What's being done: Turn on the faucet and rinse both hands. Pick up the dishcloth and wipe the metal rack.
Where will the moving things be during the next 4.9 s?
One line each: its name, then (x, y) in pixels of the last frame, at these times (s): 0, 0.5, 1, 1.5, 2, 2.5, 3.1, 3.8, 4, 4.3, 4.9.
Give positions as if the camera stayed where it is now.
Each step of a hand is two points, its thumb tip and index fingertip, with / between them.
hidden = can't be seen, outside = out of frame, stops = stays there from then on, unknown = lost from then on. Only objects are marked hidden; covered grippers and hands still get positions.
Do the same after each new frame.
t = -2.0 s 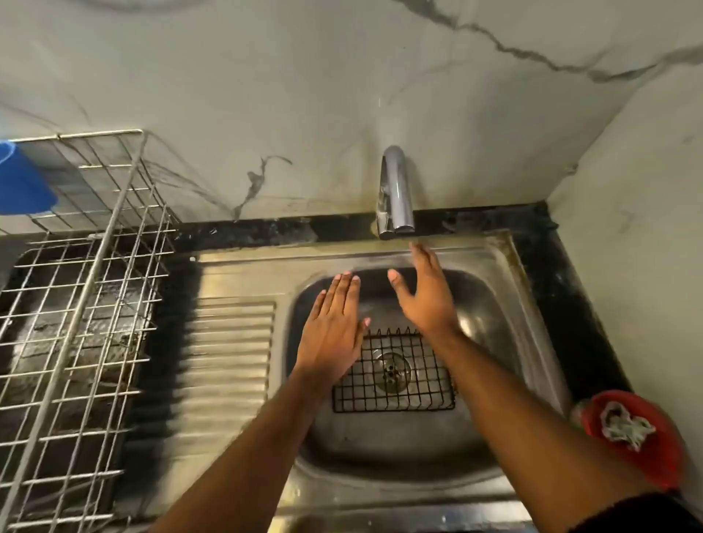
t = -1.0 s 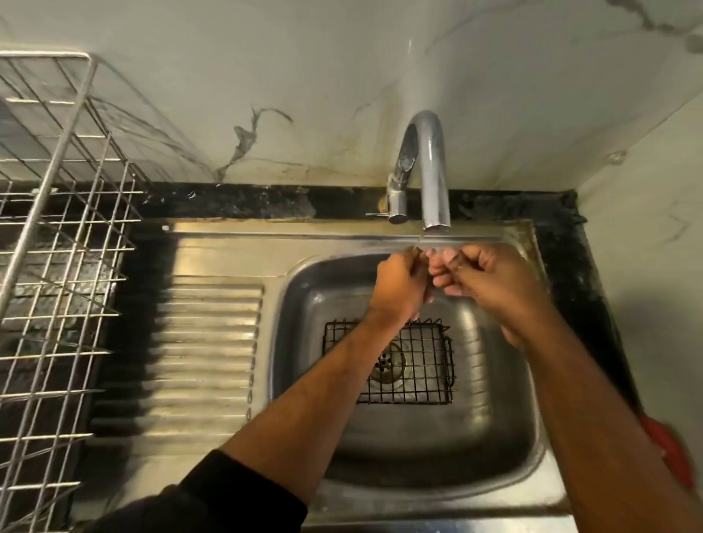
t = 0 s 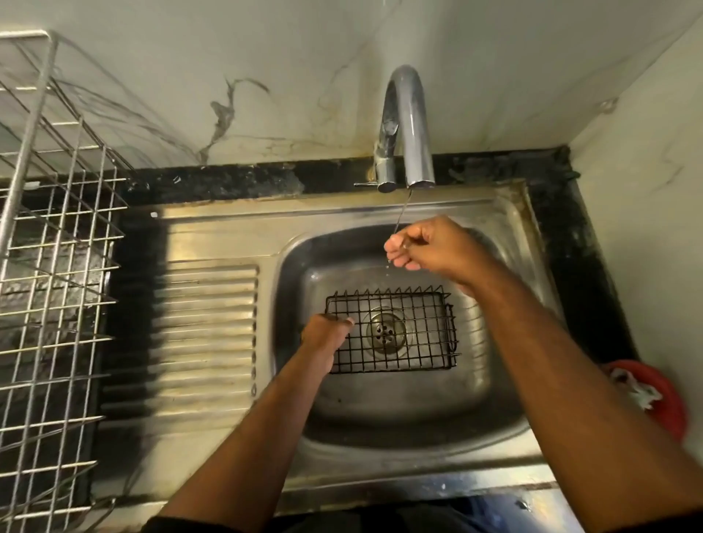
black wire basket rack: (391, 331) (373, 269) (383, 309) (391, 288) (423, 310) (479, 353) (491, 347) (458, 378) (423, 420) (353, 426) (337, 419)
pale green dishcloth: (638, 390) (638, 390) (638, 390) (638, 390) (638, 390) hidden hidden (508, 312) (414, 324) (419, 321) (383, 316)
left hand: (353, 321)/(347, 325) (405, 265)/(398, 265) (383, 273)/(394, 264) (399, 258)/(402, 238) (450, 284)/(447, 274) (555, 349)/(548, 337) (563, 355)/(555, 351) (489, 347)/(497, 360) (445, 388)/(423, 379) (325, 428)/(310, 446) (316, 453)/(275, 478)
right hand: (396, 239)/(387, 245) (439, 212)/(421, 213) (407, 182)/(388, 183) (447, 232)/(444, 239) (513, 274)/(500, 271) (644, 364)/(631, 354) (610, 416)/(629, 381) (543, 335)/(533, 293) (464, 356)/(423, 323) (447, 358)/(414, 331) (430, 365)/(390, 343)

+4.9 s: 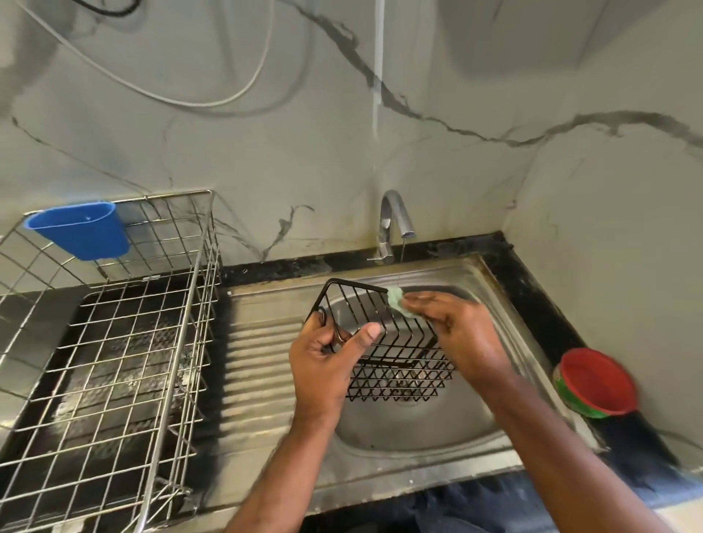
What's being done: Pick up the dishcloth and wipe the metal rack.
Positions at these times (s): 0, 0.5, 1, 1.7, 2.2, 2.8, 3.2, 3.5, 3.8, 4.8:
black wire basket rack: (382, 344) (435, 335) (440, 333) (438, 339) (434, 337) (427, 333) (424, 337) (413, 333) (407, 338) (415, 346)
pale green dishcloth: (399, 301) (421, 292) (429, 290) (425, 323) (425, 298) (418, 307) (437, 319) (443, 317) (429, 315) (443, 312)
left hand: (378, 327)/(355, 358) (410, 302)/(396, 323) (389, 297)/(392, 319) (380, 304)/(386, 325) (376, 304)/(380, 323) (384, 298)/(396, 324) (408, 298)/(423, 313) (441, 315)/(435, 300) (420, 315)/(416, 301) (368, 312)/(380, 320)
right hand: (429, 315)/(405, 300) (440, 329)/(406, 305) (450, 335)/(416, 302) (445, 345)/(418, 328) (446, 341)/(418, 314) (434, 344)/(414, 305) (432, 333)/(423, 293) (444, 320)/(437, 305) (437, 331)/(426, 306) (458, 329)/(434, 310)

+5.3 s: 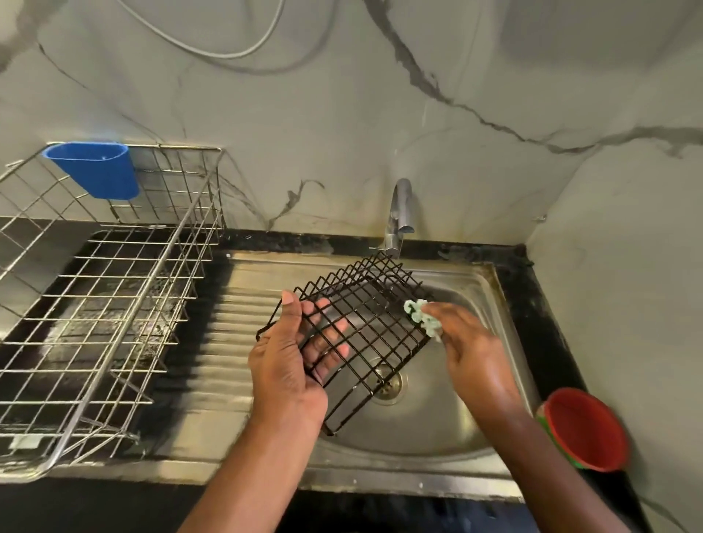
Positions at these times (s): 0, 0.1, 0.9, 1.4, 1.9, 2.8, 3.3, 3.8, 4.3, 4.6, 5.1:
black wire basket rack: (351, 335) (351, 334) (351, 333) (366, 332) (388, 320) (422, 315) (418, 326) (424, 319) (425, 315) (418, 317) (415, 321)
pale green dishcloth: (423, 319) (414, 311) (435, 334) (432, 343) (447, 344) (475, 322) (457, 322) (416, 309) (396, 316) (463, 283) (465, 296)
left hand: (297, 290)/(319, 303) (295, 287)/(316, 300) (268, 295)/(295, 298) (281, 290)/(309, 291) (352, 263)/(320, 269) (356, 300)/(357, 302) (371, 299)/(364, 301) (368, 291)/(363, 295) (361, 291)/(361, 297) (353, 294)/(350, 300) (364, 292)/(363, 297)
right hand: (443, 336)/(420, 308) (433, 332)/(409, 305) (436, 349)/(439, 328) (410, 347)/(428, 330) (421, 336)/(437, 328) (451, 323)/(472, 313) (435, 324)/(448, 312) (437, 331)/(412, 313) (411, 349)/(387, 327) (492, 301)/(472, 280) (468, 279)/(473, 253)

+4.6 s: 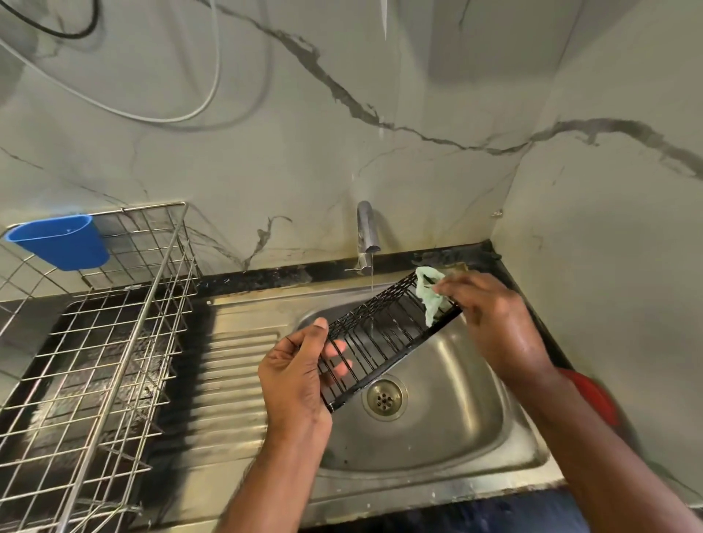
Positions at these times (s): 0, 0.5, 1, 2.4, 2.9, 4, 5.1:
black wire basket rack: (393, 332) (390, 337) (399, 331) (386, 331) (395, 365) (397, 361) (409, 352)
pale green dishcloth: (431, 291) (430, 304) (382, 308) (479, 287) (462, 295) (415, 302) (387, 298)
left hand: (329, 321)/(327, 328) (338, 318)/(338, 323) (338, 313)/(337, 315) (315, 318)/(313, 324) (318, 333)/(330, 350) (381, 311)/(381, 295) (355, 333)/(362, 295)
right hand: (460, 302)/(438, 286) (430, 288)/(429, 264) (421, 340)/(379, 307) (466, 293)/(470, 271) (459, 303)/(454, 279) (401, 300)/(404, 307) (416, 300)/(376, 282)

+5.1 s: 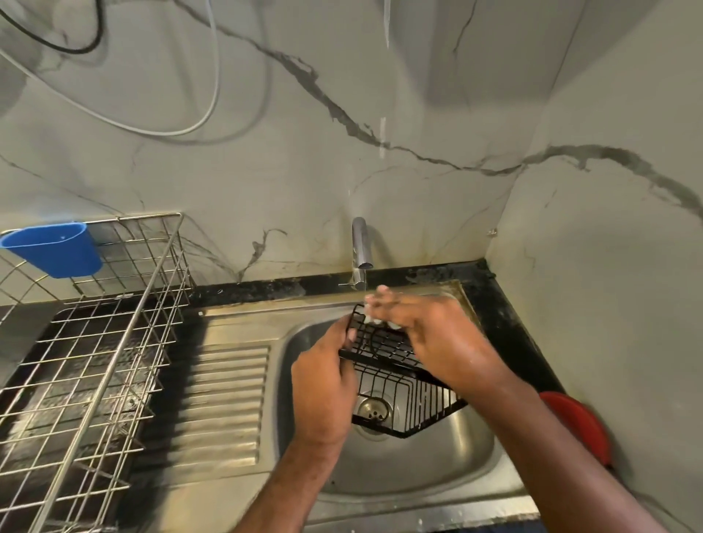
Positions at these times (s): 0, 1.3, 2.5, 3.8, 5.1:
black wire basket rack: (398, 374) (372, 355) (380, 347) (387, 374) (374, 366)
pale green dishcloth: (377, 318) (398, 308) (437, 318) (351, 313) (487, 393)
left hand: (344, 352)/(352, 314) (304, 345)/(310, 337) (332, 352)/(333, 363) (380, 354)/(393, 353) (342, 358)/(354, 355)
right hand: (406, 320)/(366, 301) (415, 320)/(397, 293) (441, 329)/(423, 301) (370, 315)/(341, 295) (506, 398)/(478, 376)

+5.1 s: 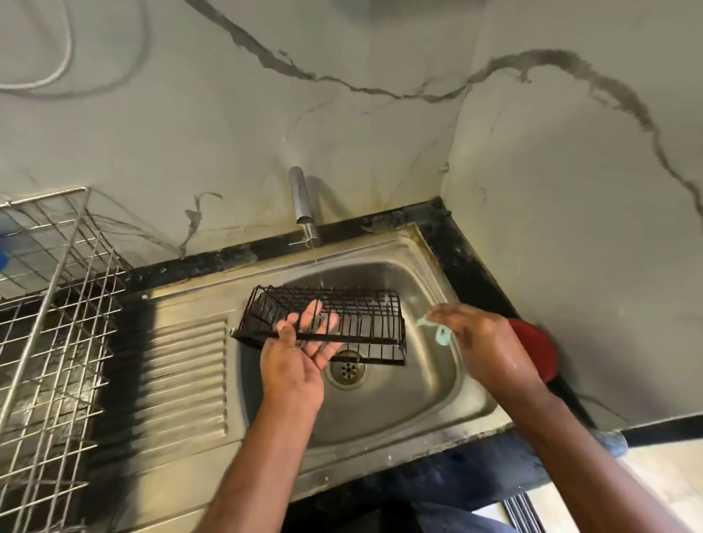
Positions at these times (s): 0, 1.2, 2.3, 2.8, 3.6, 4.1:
black wire basket rack: (324, 323) (328, 345) (372, 358) (374, 357) (368, 354) (365, 354)
pale green dishcloth: (438, 331) (402, 314) (393, 278) (382, 273) (429, 260) hidden
left hand: (289, 321)/(301, 316) (261, 346)/(281, 355) (307, 311)/(323, 342) (314, 307)/(329, 348) (319, 310)/(328, 349) (330, 306)/(337, 346)
right hand: (457, 333)/(428, 316) (419, 312)/(403, 294) (402, 276)/(388, 263) (381, 275)/(364, 255) (435, 223)/(416, 233) (385, 201)/(388, 244)

